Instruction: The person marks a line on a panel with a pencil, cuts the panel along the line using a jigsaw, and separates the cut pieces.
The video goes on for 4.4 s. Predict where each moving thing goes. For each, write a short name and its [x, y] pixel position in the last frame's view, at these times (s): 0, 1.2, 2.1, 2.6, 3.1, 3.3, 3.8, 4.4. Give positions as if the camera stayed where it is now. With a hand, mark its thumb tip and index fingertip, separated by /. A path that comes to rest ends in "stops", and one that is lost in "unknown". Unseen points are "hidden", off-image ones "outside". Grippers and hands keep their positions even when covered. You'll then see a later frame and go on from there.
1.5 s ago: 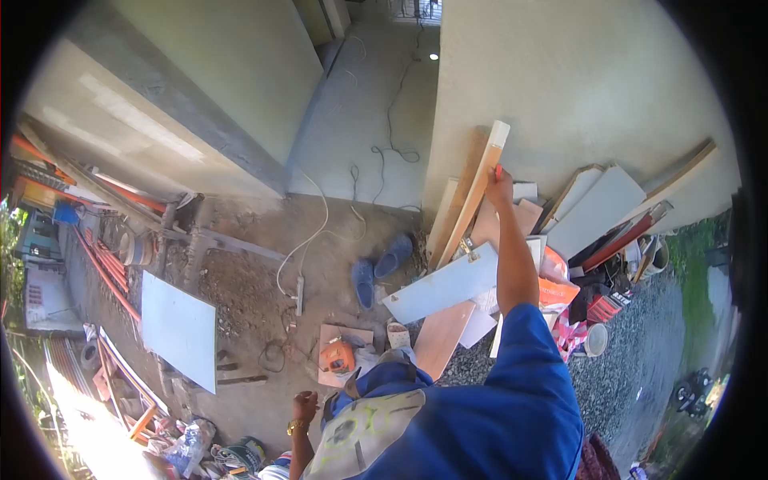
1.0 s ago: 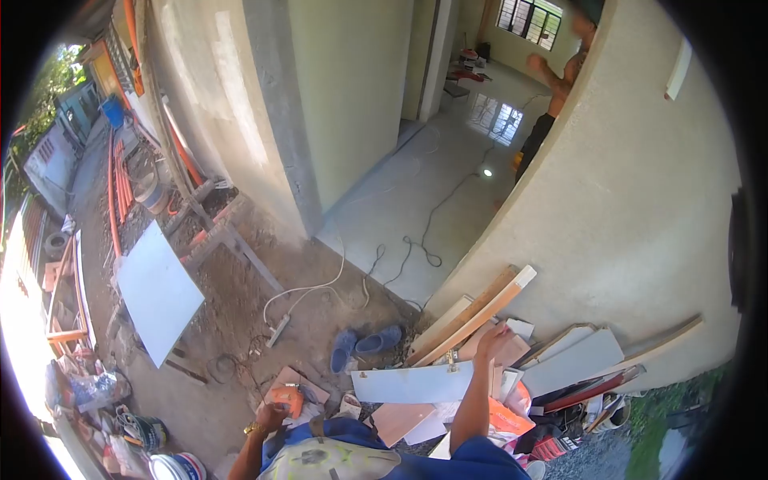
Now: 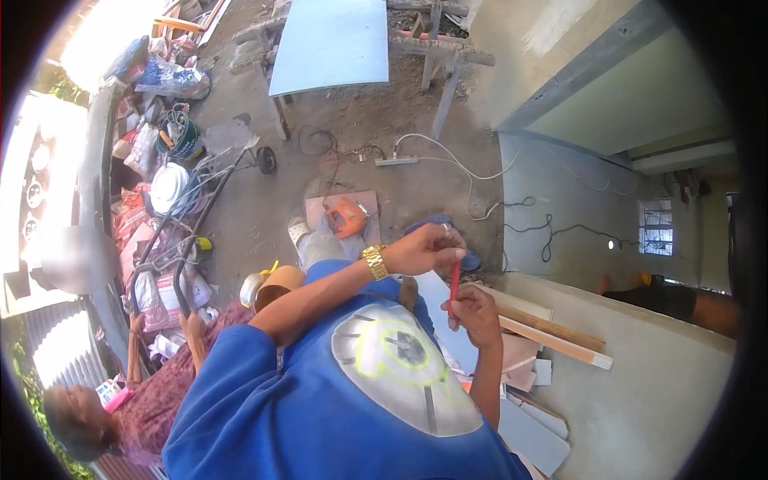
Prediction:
red pencil: [455, 283] [612, 398] [190, 389] [51, 198] [60, 119] [84, 68] [111, 58] [141, 49]
left hand: [463, 251]/[462, 252] [398, 242]/[392, 252] [295, 228]/[300, 228] [176, 167]/[181, 173] [188, 143]/[194, 150] [181, 123]/[184, 131] [222, 53]/[220, 59] [285, 33]/[275, 39]
right hand: [457, 297]/[456, 295] [575, 370]/[579, 395] [169, 361]/[210, 369] [57, 210]/[52, 195] [64, 130]/[65, 120] [85, 76]/[83, 71] unknown

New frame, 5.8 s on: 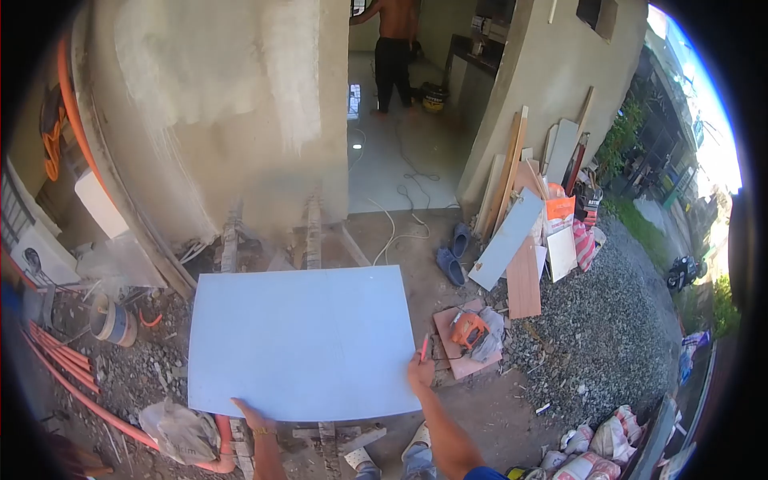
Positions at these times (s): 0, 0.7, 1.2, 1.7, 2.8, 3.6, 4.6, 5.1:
red pencil: [425, 349] [440, 368] [481, 434] [440, 385] [516, 450] hidden outside hidden
large light blue panel: [302, 343] [319, 355] [315, 354] [318, 355] [310, 363] stops
left hand: [230, 396]/[244, 385] [247, 401]/[267, 400] [241, 396]/[260, 405] [240, 401]/[259, 416] [258, 416]/[259, 435] outside [373, 442]/[369, 441] [368, 463]/[364, 472]
right hand: [416, 348]/[415, 359] [435, 367]/[434, 375] [474, 431]/[471, 440] [435, 381]/[430, 393] [517, 455]/[511, 441] unknown

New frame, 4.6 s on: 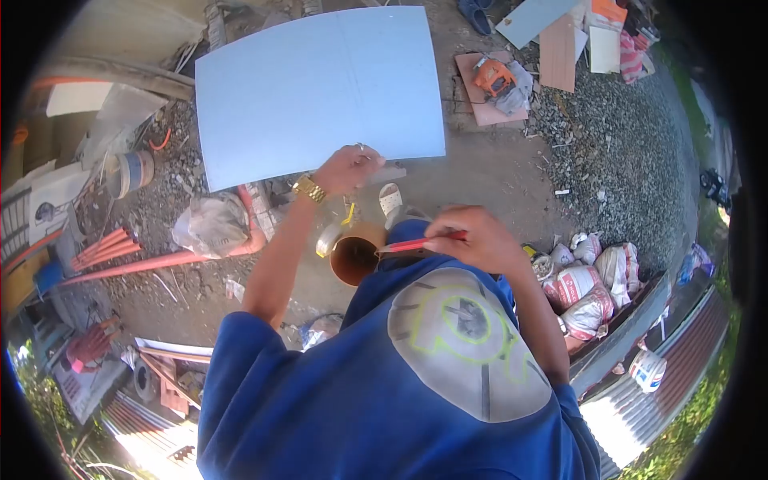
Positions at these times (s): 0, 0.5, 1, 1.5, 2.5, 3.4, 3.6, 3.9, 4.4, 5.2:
large light blue panel: [322, 94] [322, 94] [322, 94] [322, 94] [322, 94] [322, 94] [322, 94] [322, 94] [316, 91] [306, 77]
orange jigsaw: [493, 77] [493, 77] [493, 77] [493, 75] [524, 220] [460, 273] [455, 265] [456, 251] [457, 243] [450, 226]
left hand: [380, 159]/[378, 161] [378, 189]/[375, 203] [484, 234]/[480, 225] [491, 264]/[486, 260] [396, 329]/[397, 333] [328, 325]/[328, 326] [328, 323]/[328, 320] [333, 293]/[329, 300] [273, 163]/[289, 147] [285, 149]/[299, 158]
right hand: [431, 243]/[433, 235] [391, 245]/[380, 227] [511, 118]/[514, 118] [495, 89]/[507, 95] [543, 208]/[544, 212] [484, 258]/[481, 262] [474, 252]/[472, 259] [470, 248]/[470, 253] [472, 247]/[473, 254] [463, 229]/[464, 232]

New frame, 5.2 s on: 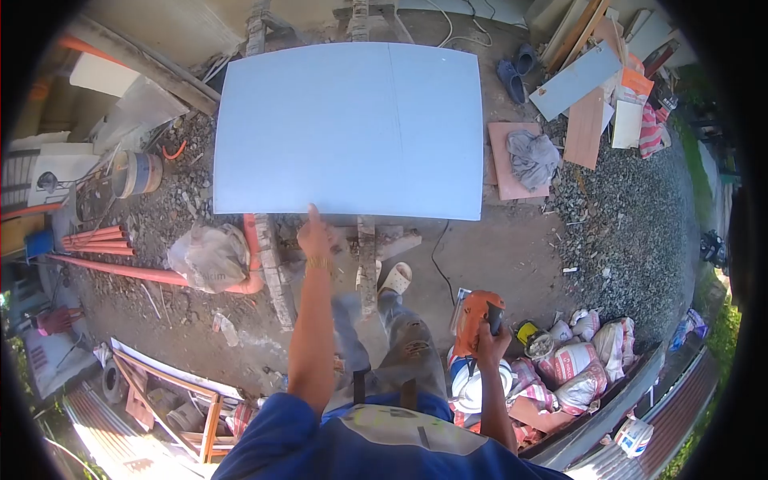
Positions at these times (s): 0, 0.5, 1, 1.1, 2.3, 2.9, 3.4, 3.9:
large light blue panel: [348, 128] [354, 129] [354, 129] [354, 129] [356, 121] [358, 122] stops
orange jigsaw: [478, 322] [480, 306] [470, 321] [469, 321] [433, 275] [418, 243] stops
left hand: [309, 204]/[320, 214] [385, 384]/[386, 376] [373, 403]/[374, 395] [377, 407]/[379, 392] [374, 198]/[362, 133] unknown
right hand: [484, 319]/[484, 321] [486, 307]/[487, 309] [477, 314]/[475, 326] [473, 315]/[471, 327] [425, 301]/[435, 298] [410, 268]/[424, 264] stops

